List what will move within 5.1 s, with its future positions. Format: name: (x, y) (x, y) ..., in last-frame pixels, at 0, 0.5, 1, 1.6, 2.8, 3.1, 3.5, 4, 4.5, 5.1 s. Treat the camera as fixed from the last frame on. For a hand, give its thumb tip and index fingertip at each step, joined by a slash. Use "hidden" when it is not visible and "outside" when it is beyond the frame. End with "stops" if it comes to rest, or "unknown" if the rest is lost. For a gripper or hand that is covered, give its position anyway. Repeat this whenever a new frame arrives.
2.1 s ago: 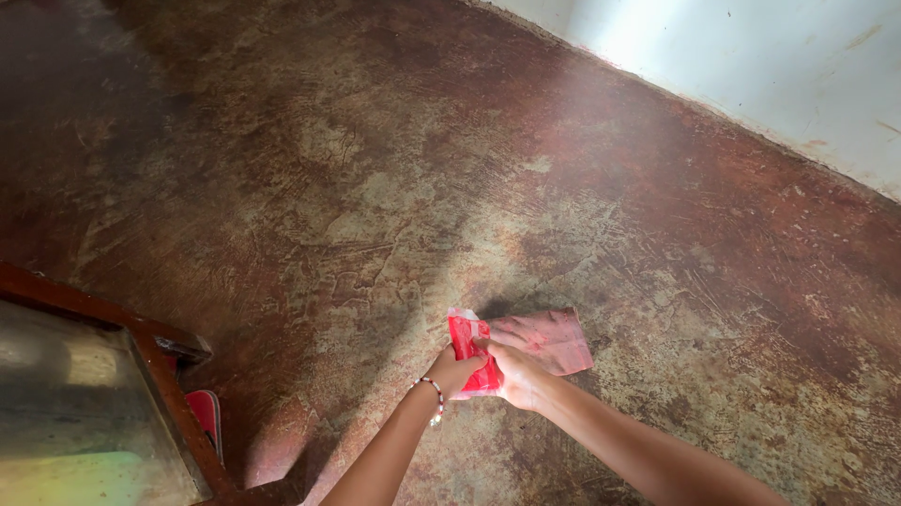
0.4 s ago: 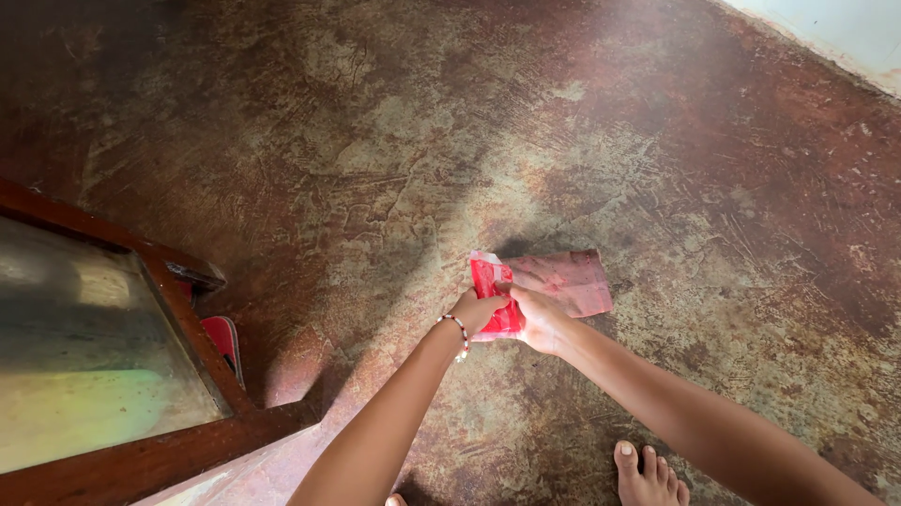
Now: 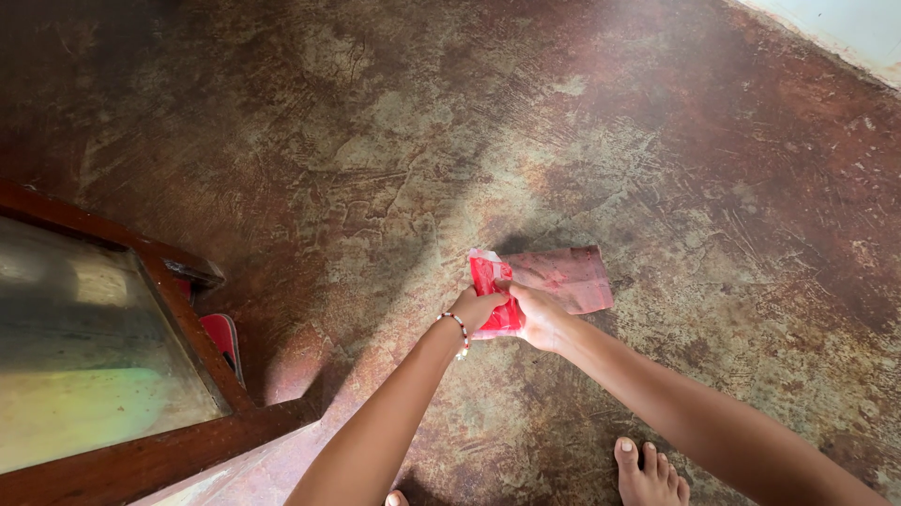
red plastic packet: (496, 294) (492, 295) (488, 294) (488, 295) (502, 290) (502, 290) (498, 290) (444, 279) (454, 274) (419, 249)
red-stained folded cloth: (555, 284) (555, 284) (555, 284) (555, 284) (555, 284) (555, 284) (555, 284) (533, 270) (535, 253) (547, 211)
left hand: (506, 295)/(502, 294) (503, 297)/(499, 295) (499, 297)/(496, 296) (500, 300)/(496, 298) (513, 295)/(509, 292) (513, 294)/(510, 291) (507, 289)/(507, 291) (455, 273)/(454, 272) (468, 274)/(462, 271) (429, 257)/(414, 246)
right hand: (508, 285)/(491, 285) (504, 286)/(488, 286) (497, 284)/(481, 288) (497, 289)/(483, 289) (512, 284)/(495, 283) (512, 282)/(496, 283) (510, 280)/(498, 287) (495, 258)/(493, 249) (502, 270)/(497, 256) (523, 233)/(516, 223)

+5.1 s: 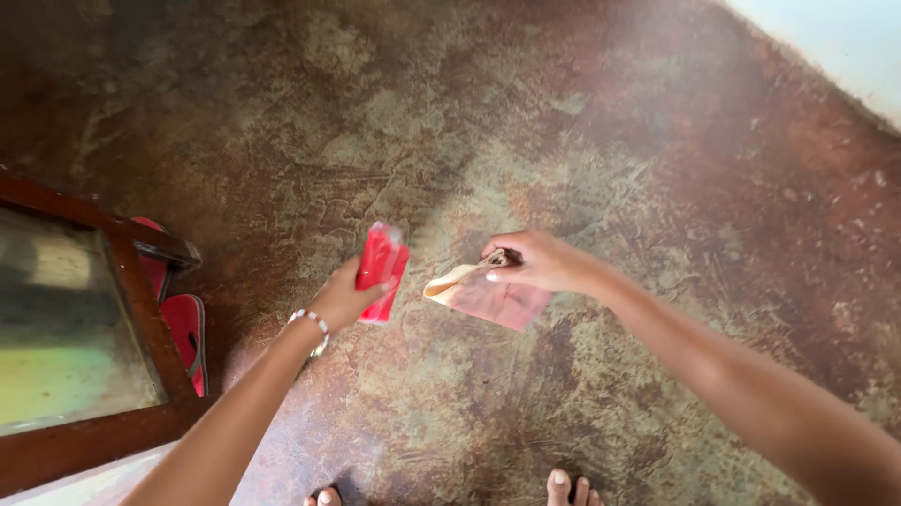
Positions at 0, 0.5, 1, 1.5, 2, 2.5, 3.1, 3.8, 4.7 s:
red plastic packet: (381, 274) (379, 271) (365, 221) (369, 182) (331, 187) (301, 144) (359, 143) (387, 150) (385, 113)
red-stained folded cloth: (493, 292) (515, 293) (521, 268) (484, 216) (411, 185) (441, 120) (527, 75) (596, 103) (543, 45)
left hand: (389, 286)/(378, 269) (378, 270)/(382, 228) (375, 228)/(377, 209) (380, 188)/(377, 162) (347, 198)/(343, 169) (314, 153)/(311, 131) (360, 142)/(369, 130) (399, 169)/(405, 141) (397, 131)/(399, 124)
right hand: (487, 281)/(484, 265) (493, 252)/(495, 234) (533, 255)/(530, 247) (502, 214)/(498, 203) (451, 175)/(450, 170) (471, 131)/(466, 128) (522, 101)/(515, 92) (563, 125)/(556, 116) (564, 75)/(556, 66)

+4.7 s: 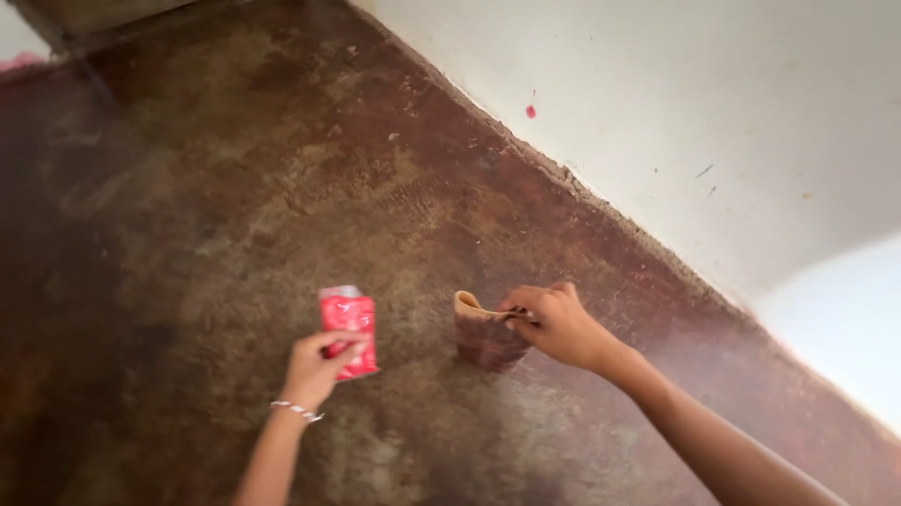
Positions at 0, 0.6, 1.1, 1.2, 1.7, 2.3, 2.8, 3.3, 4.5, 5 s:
red plastic packet: (348, 333) (303, 351) (284, 339) (277, 327) (361, 307) (385, 299) (353, 301) (364, 306) (318, 335) (343, 306)
red-stained folded cloth: (490, 335) (406, 269) (467, 282) (508, 277) (657, 266) (708, 326) (597, 335) (442, 276) (509, 80) (512, 156)
left hand: (360, 350)/(362, 341) (322, 357)/(311, 331) (311, 352)/(291, 318) (307, 340)/(282, 304) (385, 323)/(356, 286) (395, 295)/(385, 278) (362, 295)/(359, 282) (361, 309)/(369, 293) (304, 327)/(314, 321) (352, 304)/(351, 302)
right hand: (512, 323)/(505, 312) (462, 270)/(460, 268) (485, 282)/(478, 281) (500, 288)/(493, 287) (546, 275)/(539, 274) (561, 316)/(554, 313) (545, 324)/(531, 316) (509, 281)/(503, 275) (503, 179)/(492, 170) (494, 251)/(488, 243)

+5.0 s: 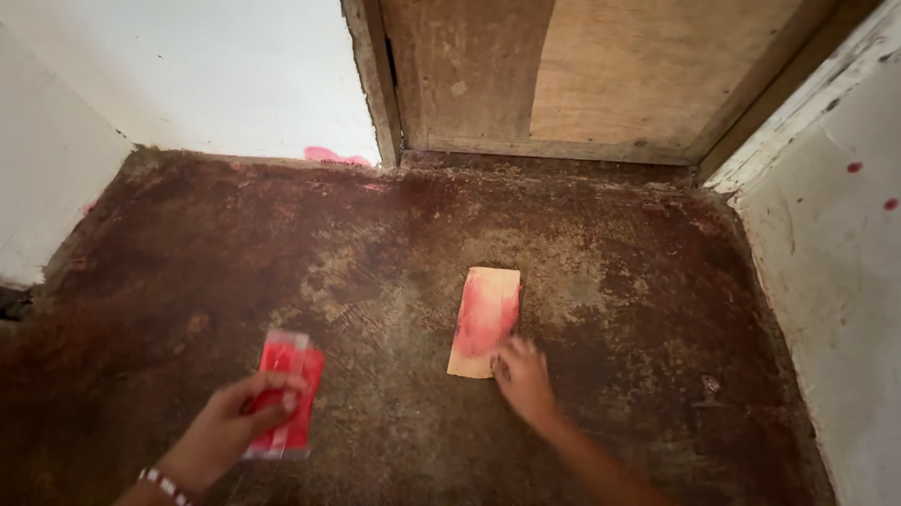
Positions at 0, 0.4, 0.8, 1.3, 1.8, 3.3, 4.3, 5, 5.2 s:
red plastic packet: (284, 395) (364, 304) (441, 321) (432, 303) (391, 266) (162, 363) (354, 283) (330, 303) (332, 312)
red-stained folded cloth: (484, 322) (437, 272) (358, 227) (358, 227) (358, 227) (339, 285) (442, 337) (428, 353) (420, 352)
left hand: (291, 398)/(299, 390) (373, 315)/(376, 306) (438, 325)/(447, 307) (428, 302)/(435, 290) (394, 257)/(406, 261) (167, 345)/(166, 343) (362, 278)/(367, 278) (342, 303)/(348, 299) (343, 313)/(347, 310)
right hand: (496, 364)/(491, 353) (483, 332)/(478, 321) (477, 332)/(480, 332) (441, 313)/(442, 313) (401, 280)/(403, 280) (352, 333)/(343, 320) (503, 386)/(499, 386) (469, 392)/(461, 379) (453, 386)/(449, 382)

